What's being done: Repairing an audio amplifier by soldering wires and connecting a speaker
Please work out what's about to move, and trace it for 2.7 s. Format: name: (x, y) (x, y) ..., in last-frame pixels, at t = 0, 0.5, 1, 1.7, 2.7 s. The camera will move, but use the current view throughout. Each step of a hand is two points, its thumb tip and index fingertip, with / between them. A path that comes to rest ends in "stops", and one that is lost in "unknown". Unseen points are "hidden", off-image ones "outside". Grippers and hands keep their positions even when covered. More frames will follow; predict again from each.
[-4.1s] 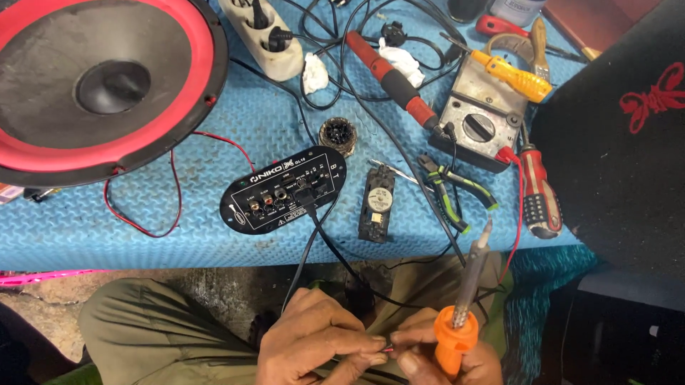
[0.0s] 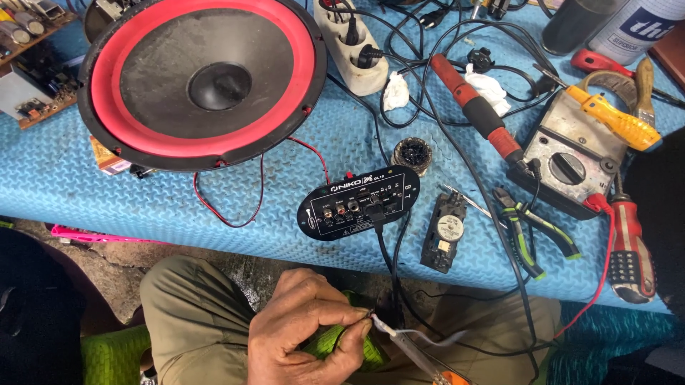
thin black cable with stripped wire ends: (370, 313) (369, 315) (386, 334) outside (407, 364)
left hand: (370, 315)/(364, 317) (368, 314)/(363, 319) (390, 339)/(382, 343) (461, 377)/outside (400, 347)/(399, 346)

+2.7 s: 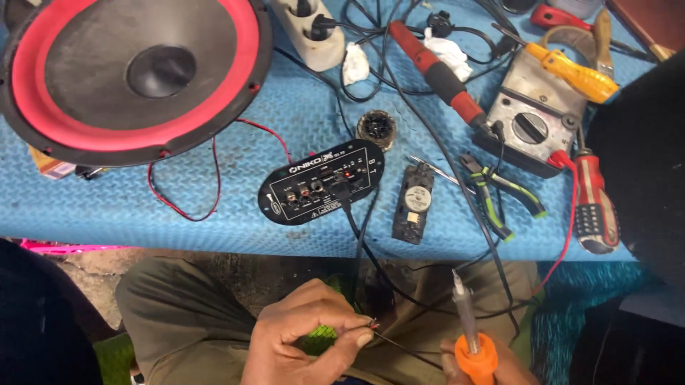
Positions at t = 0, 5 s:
thin black cable with stripped wire ends: (390, 342) (339, 301)
left hand: (373, 329)/(371, 328) (330, 301)/(330, 309)

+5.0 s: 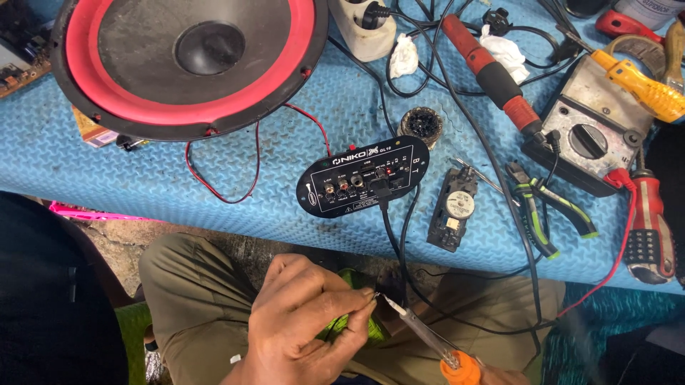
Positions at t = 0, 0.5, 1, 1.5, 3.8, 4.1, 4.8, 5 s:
orange soldering iron: hidden hidden hidden (477, 364) (558, 346) (552, 319) (590, 226) (580, 219)
thin black cable with stripped wire ends: (377, 295) (377, 295) (381, 302) (442, 360) (471, 342) (384, 277) (443, 91) (424, 102)
left hand: (367, 295)/(367, 302) (372, 297)/(368, 303) (378, 305)/(373, 308) (442, 360)/(441, 363) (419, 367)/(421, 372) (371, 283)/(380, 280) (437, 87)/(428, 93) (421, 100)/(415, 102)

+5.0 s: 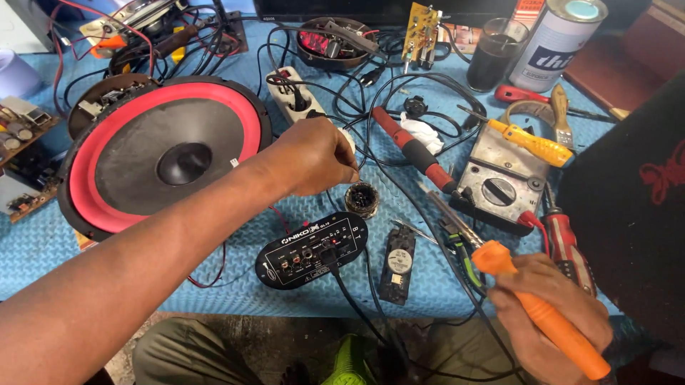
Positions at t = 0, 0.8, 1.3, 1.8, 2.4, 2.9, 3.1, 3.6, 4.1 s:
orange soldering iron: (492, 258) (447, 235) (433, 226) (428, 226) (421, 224) (420, 224) (420, 225) stops
thin black cable with stripped wire ends: (359, 180) (361, 193) stops
left hand: (356, 178)/(352, 180) (356, 190)/(352, 192) (356, 193)/(353, 193) (352, 192)/(354, 195) (347, 188)/(354, 193) (349, 189)/(355, 193) (350, 189)/(354, 193) (353, 190)/(355, 194) (347, 186)/(353, 195)
right hand: (490, 288)/(502, 277) (461, 252)/(467, 231) (448, 246)/(455, 220) (442, 240)/(447, 222) (433, 232)/(438, 221) (432, 233)/(428, 226) (428, 241)/(426, 229) (429, 241)/(422, 237) (428, 253)/(416, 235)

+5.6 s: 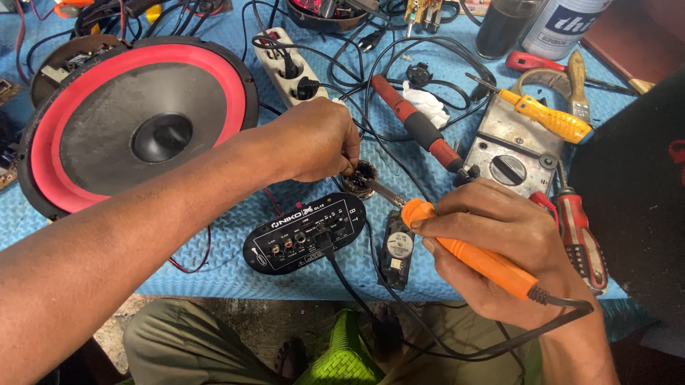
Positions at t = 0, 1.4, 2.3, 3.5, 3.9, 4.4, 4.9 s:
left hand: (343, 168)/(348, 174) (348, 167)/(351, 173) (343, 165)/(346, 177) (348, 170)/(334, 180) (346, 169)/(329, 173) (347, 169)/(332, 177) (342, 166)/(334, 180)
right hand: (428, 239)/(417, 235) (435, 232)/(428, 223) (430, 230)/(425, 218) (436, 221)/(434, 214) (435, 226)/(428, 217) stops

